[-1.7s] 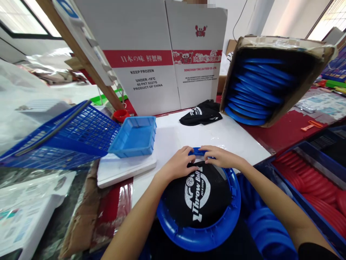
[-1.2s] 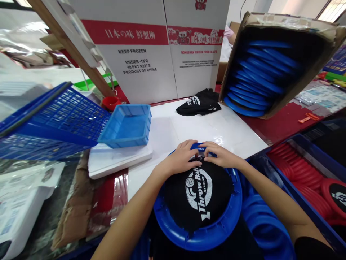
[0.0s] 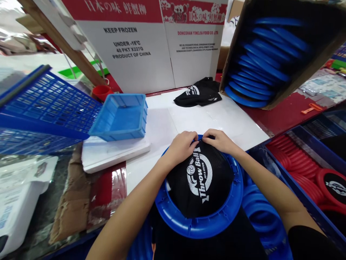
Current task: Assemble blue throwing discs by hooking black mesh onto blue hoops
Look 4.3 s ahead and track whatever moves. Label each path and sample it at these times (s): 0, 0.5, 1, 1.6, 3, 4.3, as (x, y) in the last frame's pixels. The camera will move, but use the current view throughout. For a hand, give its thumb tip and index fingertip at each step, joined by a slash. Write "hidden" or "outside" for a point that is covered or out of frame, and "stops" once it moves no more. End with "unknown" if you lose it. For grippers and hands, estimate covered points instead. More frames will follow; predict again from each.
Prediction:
blue plastic hoop: (199, 186) (199, 186) (199, 186) (199, 185) (203, 180) (202, 180)
black mesh with white Throw Ball logo: (200, 178) (200, 178) (200, 178) (200, 177) (204, 173) (203, 173)
left hand: (196, 141)/(196, 143) (197, 140)/(197, 142) (197, 140)/(200, 142) (195, 142)/(199, 142) (183, 143)/(181, 146) (178, 143)/(176, 148)

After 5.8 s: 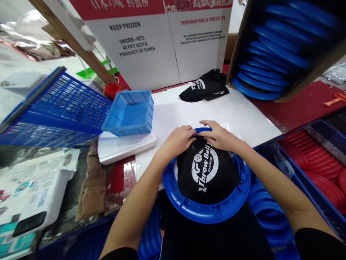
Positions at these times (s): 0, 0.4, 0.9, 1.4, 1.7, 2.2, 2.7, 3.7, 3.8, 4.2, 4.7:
left hand: (194, 138)/(195, 138) (190, 135)/(194, 138) (190, 135)/(191, 134) (188, 135)/(191, 135) (188, 135)/(191, 135) (189, 136)/(192, 140) (195, 136)/(199, 135) (193, 133)/(198, 135) (194, 134)/(198, 135) (196, 133)/(198, 136) (197, 135)/(198, 134)
right hand: (205, 136)/(198, 137) (204, 137)/(200, 135) (203, 132)/(203, 134) (203, 132)/(204, 134) (203, 130)/(203, 132) (202, 129)/(203, 132) (202, 130)/(203, 132) (202, 129)/(202, 132) (202, 130)/(202, 132) (202, 130)/(202, 132) (202, 131)/(204, 133)

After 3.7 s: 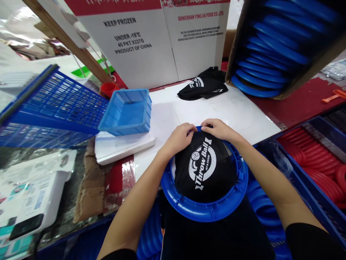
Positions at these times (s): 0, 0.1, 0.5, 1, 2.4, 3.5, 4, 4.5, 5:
blue plastic hoop: (204, 174) (204, 175) (204, 174) (204, 174) (210, 180) (207, 182) (208, 182) (208, 183) (207, 185)
black mesh with white Throw Ball logo: (205, 166) (205, 166) (204, 167) (204, 167) (208, 173) (205, 174) (206, 174) (205, 174) (206, 177)
left hand: (192, 131)/(197, 133) (193, 132)/(198, 134) (196, 132)/(197, 135) (196, 134)/(197, 133) (199, 140)/(201, 137) (195, 137)/(195, 140) (194, 137)/(197, 133) (203, 141)/(205, 140) (201, 146)/(202, 145)
right hand: (201, 128)/(201, 130) (201, 128)/(201, 131) (201, 128)/(201, 131) (202, 130)/(204, 132) (224, 149)/(227, 149) (222, 136)/(222, 140) (221, 137)/(222, 142) (221, 137)/(221, 141) (213, 152)/(207, 145)

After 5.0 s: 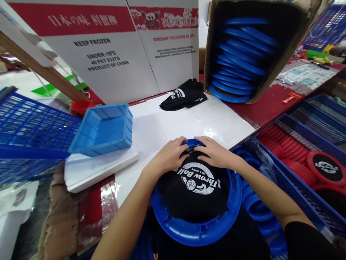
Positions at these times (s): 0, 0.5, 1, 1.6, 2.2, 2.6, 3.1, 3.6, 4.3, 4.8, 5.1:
blue plastic hoop: (196, 192) (199, 196) (200, 195) (200, 195) (199, 194) (199, 181) (196, 177) (198, 196) (193, 178) (196, 188) (196, 188)
black mesh with white Throw Ball logo: (195, 184) (196, 186) (197, 186) (197, 185) (196, 184) (196, 175) (193, 174) (197, 193) (191, 175) (195, 182) (195, 183)
left hand: (187, 154)/(188, 153) (185, 148)/(186, 151) (184, 147)/(187, 147) (191, 147)/(192, 149) (189, 144)/(191, 148) (182, 144)/(183, 140) (185, 147)/(182, 146) (192, 167)/(182, 167) (189, 152)/(190, 150) (184, 159)/(180, 157) (178, 154)/(172, 157)
right hand: (199, 158)/(193, 152) (197, 146)/(197, 146) (198, 143)/(197, 146) (197, 144)/(197, 146) (191, 144)/(192, 147) (210, 149)/(210, 149) (214, 159)/(211, 154) (210, 169)/(204, 163) (203, 147)/(205, 146) (202, 146)/(199, 147) (202, 145)/(199, 147)

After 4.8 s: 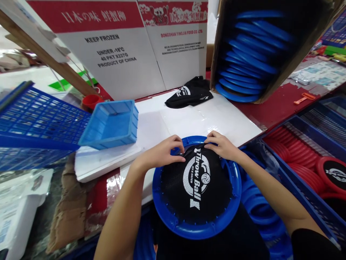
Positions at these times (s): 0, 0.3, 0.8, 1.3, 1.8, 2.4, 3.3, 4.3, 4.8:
blue plastic hoop: (197, 187) (197, 187) (199, 186) (198, 185) (197, 183) (197, 184) (196, 184) (187, 187) (183, 175)
black mesh with white Throw Ball logo: (197, 181) (197, 182) (197, 181) (196, 179) (195, 178) (195, 178) (194, 178) (188, 182) (186, 173)
left hand: (186, 158)/(183, 155) (181, 153)/(175, 155) (177, 159)/(176, 154) (175, 151)/(176, 151) (175, 149)/(174, 151) (174, 149)/(177, 147) (172, 149)/(175, 146) (188, 161)/(181, 154) (178, 144)/(174, 148)
right hand: (205, 145)/(203, 146) (205, 145)/(202, 146) (206, 143)/(207, 145) (207, 143)/(207, 144) (207, 142)/(208, 144) (208, 141)/(208, 143) (208, 140)/(206, 144) (197, 154)/(193, 148) (196, 140)/(200, 141)

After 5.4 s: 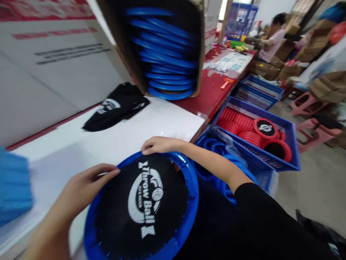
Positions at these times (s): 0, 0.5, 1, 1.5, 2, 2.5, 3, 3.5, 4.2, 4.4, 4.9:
blue plastic hoop: (142, 209) (154, 208) (156, 207) (154, 207) (156, 206) (157, 206) (162, 199) (153, 174) stops
black mesh with white Throw Ball logo: (142, 202) (150, 202) (151, 202) (149, 203) (151, 201) (152, 200) (159, 194) (150, 170) stops
left hand: (119, 171)/(117, 173) (117, 171)/(122, 167) (117, 171)/(121, 169) (128, 167)/(131, 166) (125, 163)/(130, 164) (124, 164)/(132, 163) (132, 163)/(136, 165) (106, 176)/(100, 191) (101, 188)/(104, 190) (99, 193)/(104, 193) (95, 196)/(101, 195)
right hand: (142, 154)/(145, 156) (143, 153)/(144, 156) (146, 153)/(147, 156) (136, 162)/(137, 163) (137, 156)/(140, 159) (139, 154)/(140, 158) (134, 154)/(135, 157) (166, 150)/(163, 141) (162, 146)/(156, 141) stops

